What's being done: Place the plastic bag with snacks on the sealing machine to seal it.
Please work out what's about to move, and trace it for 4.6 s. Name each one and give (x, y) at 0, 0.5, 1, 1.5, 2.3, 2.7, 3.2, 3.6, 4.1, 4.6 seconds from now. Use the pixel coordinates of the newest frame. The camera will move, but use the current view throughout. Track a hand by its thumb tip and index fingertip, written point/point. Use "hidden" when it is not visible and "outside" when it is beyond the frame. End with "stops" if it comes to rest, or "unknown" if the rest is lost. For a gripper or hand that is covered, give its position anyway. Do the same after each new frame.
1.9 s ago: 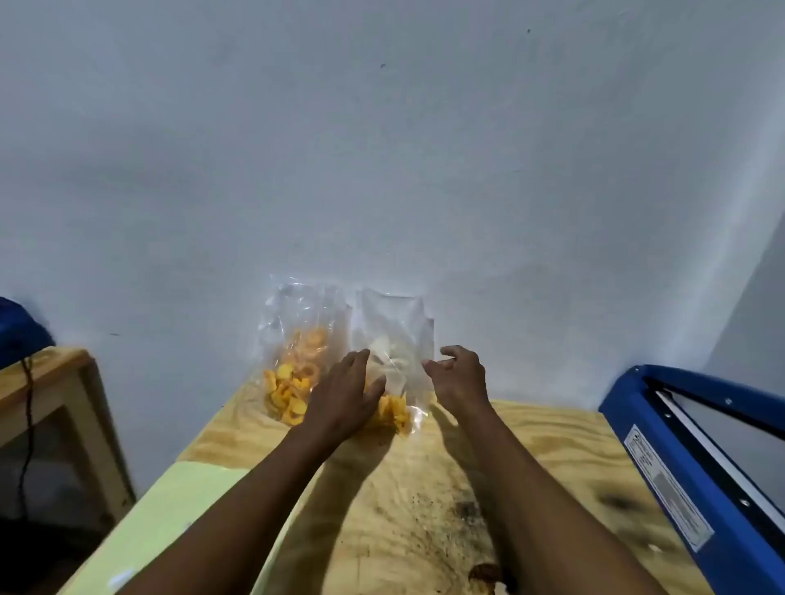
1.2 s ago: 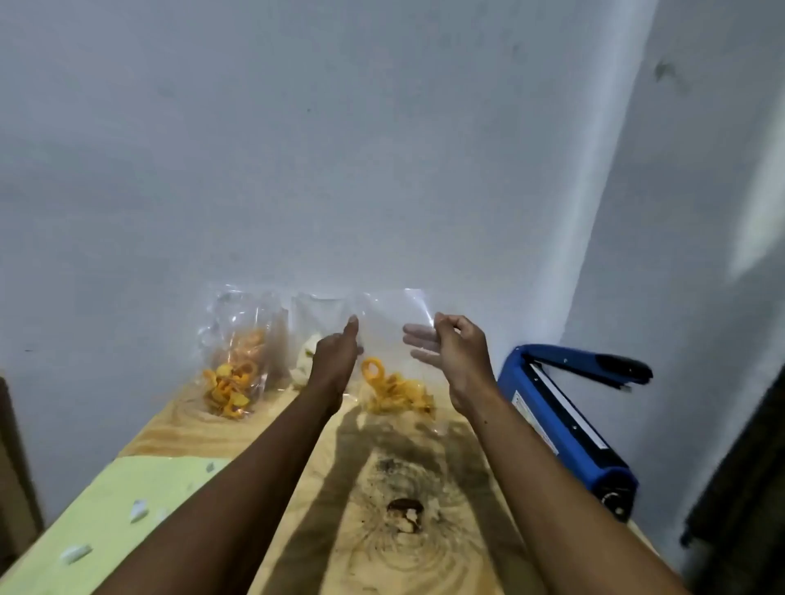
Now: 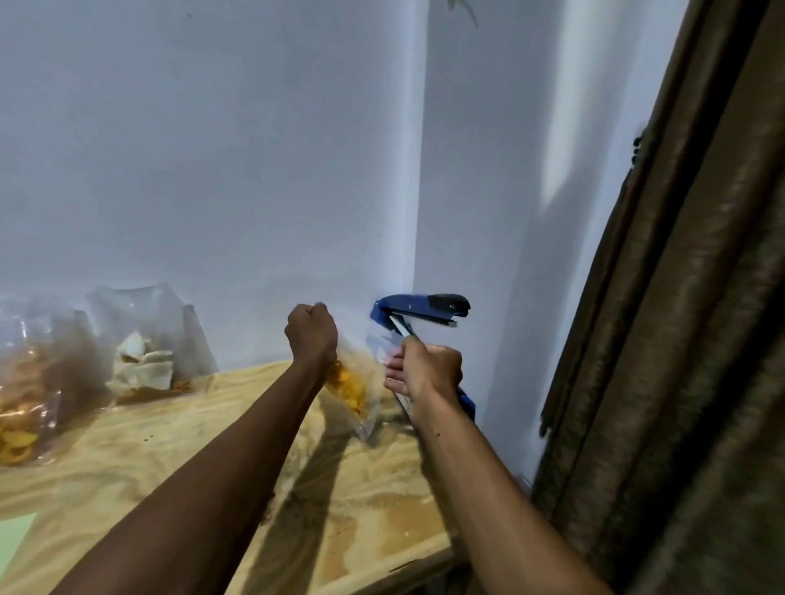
clear bag of orange ring snacks: (355, 378) (355, 383) (367, 386) stops
blue heat sealer with hinged arm: (415, 350) (415, 350) (415, 350) (420, 371) stops
left hand: (314, 308)/(324, 324) (346, 318)/(354, 329) (370, 325)/(377, 340) (375, 320)/(380, 334) stops
right hand: (405, 351)/(390, 355) (411, 354)/(418, 369) (419, 268)/(429, 264) (436, 298)/(442, 300) (437, 300)/(445, 301) (438, 308)/(441, 307) (431, 316)/(446, 316) (429, 327)/(439, 321) (428, 339)/(438, 326) (428, 347)/(437, 329)

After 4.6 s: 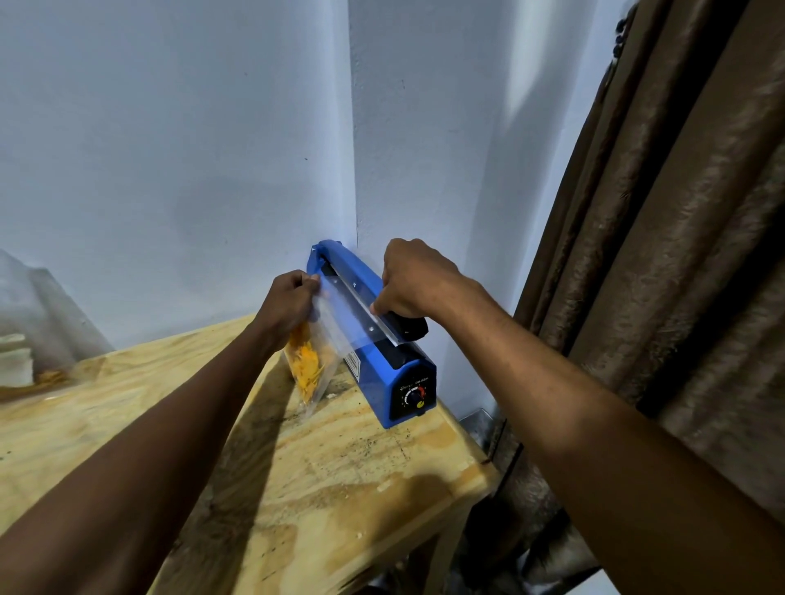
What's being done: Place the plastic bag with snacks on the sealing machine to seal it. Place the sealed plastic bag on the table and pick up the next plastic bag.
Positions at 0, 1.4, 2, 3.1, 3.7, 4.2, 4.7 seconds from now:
clear bag of orange ring snacks: (316, 352) (315, 351) (315, 351) (313, 354) (284, 357) (125, 398) (196, 482)
left hand: (316, 272)/(325, 289) (317, 271)/(323, 289) (319, 271)/(324, 289) (316, 273)/(320, 290) (254, 270)/(263, 296) outside/(21, 327) (78, 456)/(69, 499)
right hand: (377, 302)/(386, 280) (380, 304)/(388, 287) (379, 305)/(386, 288) (376, 287)/(380, 271) (342, 209)/(357, 219) (169, 329)/(208, 362) (216, 442)/(224, 443)

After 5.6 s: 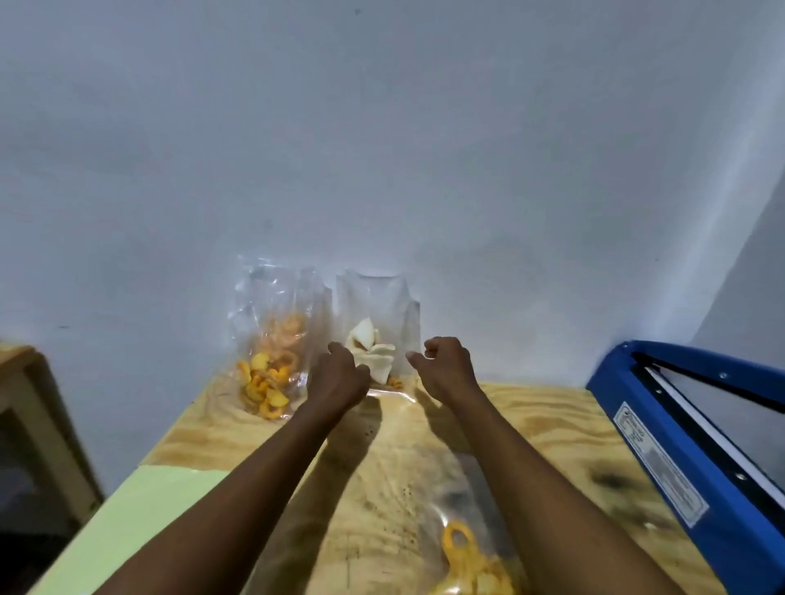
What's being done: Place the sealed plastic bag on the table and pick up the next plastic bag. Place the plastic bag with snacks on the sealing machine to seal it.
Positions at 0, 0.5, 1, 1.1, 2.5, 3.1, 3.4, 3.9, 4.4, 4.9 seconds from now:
clear bag of white chips: (370, 337) (408, 345) (531, 390) (541, 394) (596, 445) (605, 464) (603, 461) (595, 448) stops
blue heat sealer with hinged arm: (693, 454) (693, 454) (693, 454) (693, 454) (693, 454) (693, 454) (717, 480) (712, 477) stops
left hand: (358, 364)/(341, 353) (365, 336)/(364, 335) (490, 307)/(504, 329) (507, 303)/(520, 328) (555, 345)/(569, 362) (648, 375)/(654, 404) (653, 382)/(659, 407) (659, 385)/(665, 403) (660, 385)/(655, 400) (663, 386)/(666, 405)
right hand: (409, 351)/(422, 347) (439, 317)/(430, 331) (621, 331)/(605, 349) (653, 323)/(633, 340) (753, 409)/(755, 431) outside outside outside/(780, 358) outside/(780, 364) outside/(775, 366)

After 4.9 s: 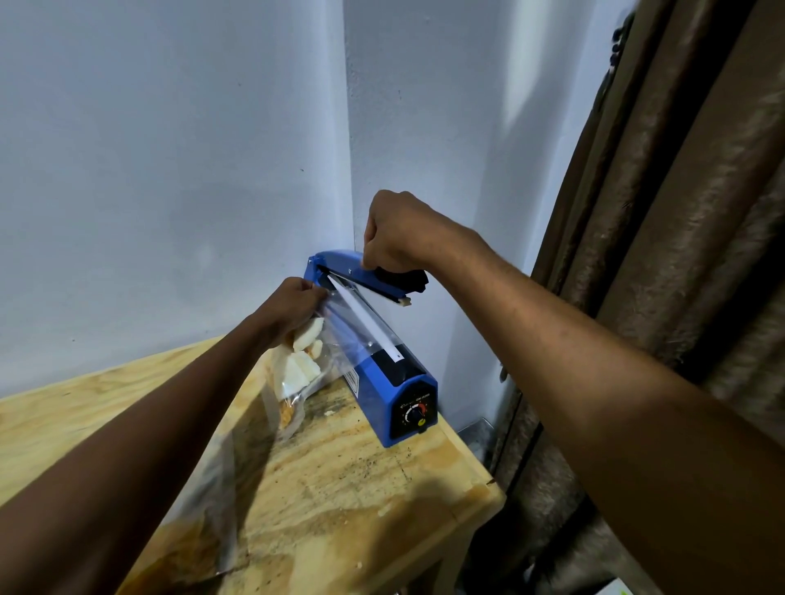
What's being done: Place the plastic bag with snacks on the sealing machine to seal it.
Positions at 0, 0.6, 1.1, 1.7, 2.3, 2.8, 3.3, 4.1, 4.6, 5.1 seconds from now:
clear bag of white chips: (304, 363) (305, 363) (305, 364) (305, 364) (305, 365) (305, 365) (303, 366) (303, 367) (303, 366) (283, 378)
left hand: (328, 288)/(331, 304) (328, 289)/(333, 303) (330, 287)/(332, 303) (327, 287)/(331, 301) (326, 288)/(330, 305) (328, 289)/(329, 309) (331, 292)/(328, 310) (332, 291)/(325, 313) (332, 292)/(327, 309) (284, 278)/(280, 302)
right hand: (372, 254)/(369, 245) (374, 265)/(372, 255) (367, 284)/(373, 268) (372, 308)/(376, 286) (376, 312)/(377, 294) (371, 318)/(379, 296) (373, 317)/(380, 294) (372, 315)/(379, 292) (372, 307)/(378, 287) (374, 241)/(375, 236)

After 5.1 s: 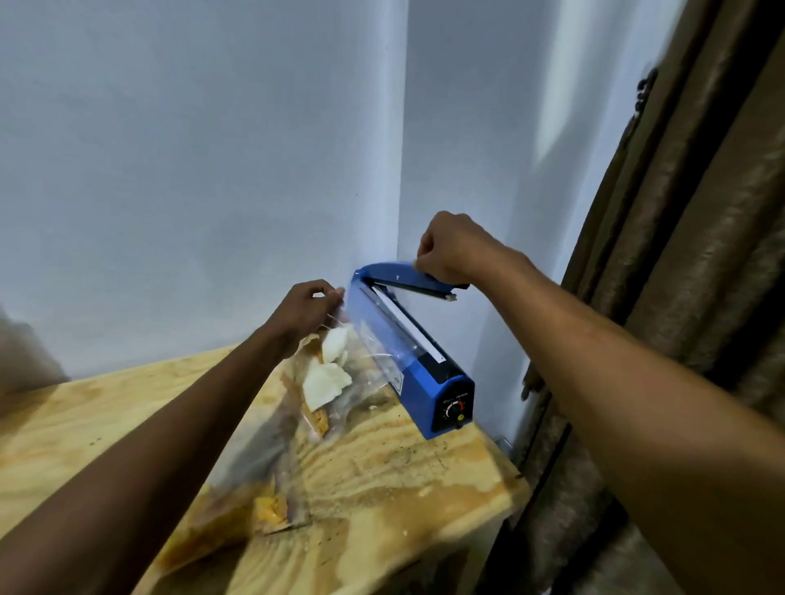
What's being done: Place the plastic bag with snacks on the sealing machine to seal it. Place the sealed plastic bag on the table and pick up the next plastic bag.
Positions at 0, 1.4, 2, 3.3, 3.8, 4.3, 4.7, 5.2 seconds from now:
clear bag of white chips: (334, 374) (248, 442) stops
clear bag of yellow-orange chips: hidden outside outside (163, 321) (289, 353) (347, 381) (363, 369) (361, 369)
left hand: (343, 287)/(339, 306) (147, 384)/(109, 426) outside (78, 255)/(93, 263) (229, 265)/(230, 283) (337, 299)/(337, 311) (364, 297)/(371, 311) (368, 300)/(374, 314)
right hand: (424, 259)/(424, 255) (252, 351)/(275, 350) outside (245, 249)/(232, 276) (374, 250)/(382, 294) (424, 241)/(435, 256) (432, 273)/(437, 266) (422, 275)/(436, 262)

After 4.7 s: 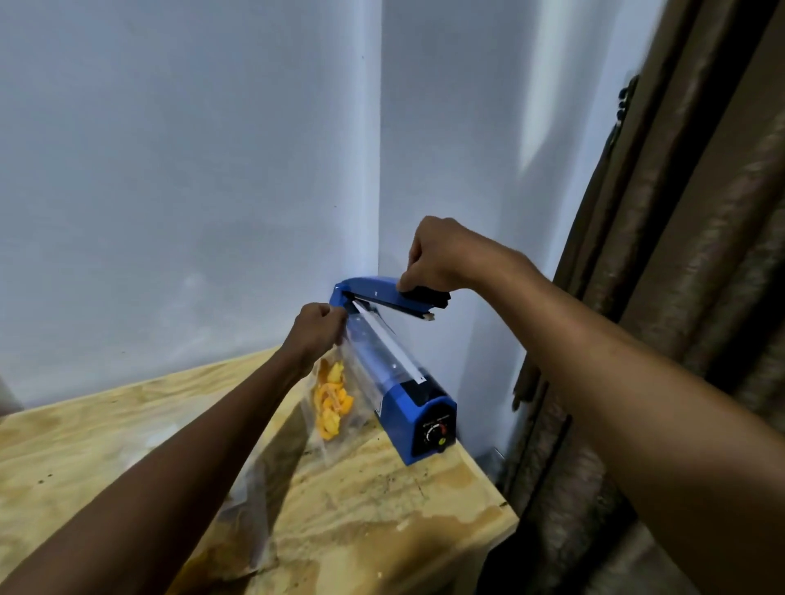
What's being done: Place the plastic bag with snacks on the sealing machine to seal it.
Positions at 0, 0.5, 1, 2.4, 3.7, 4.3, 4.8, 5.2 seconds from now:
left hand: (341, 313)/(348, 328) (346, 315)/(353, 330) (345, 315)/(352, 329) (341, 313)/(350, 329) (342, 312)/(351, 328) (349, 324)/(347, 342) (350, 322)/(345, 330) (349, 321)/(333, 313)
right hand: (408, 289)/(414, 281) (397, 291)/(412, 277) (400, 295)/(410, 279) (396, 316)/(410, 296) (402, 349)/(412, 328) (404, 342)/(403, 317) (405, 345)/(405, 325) (405, 345)/(408, 328)

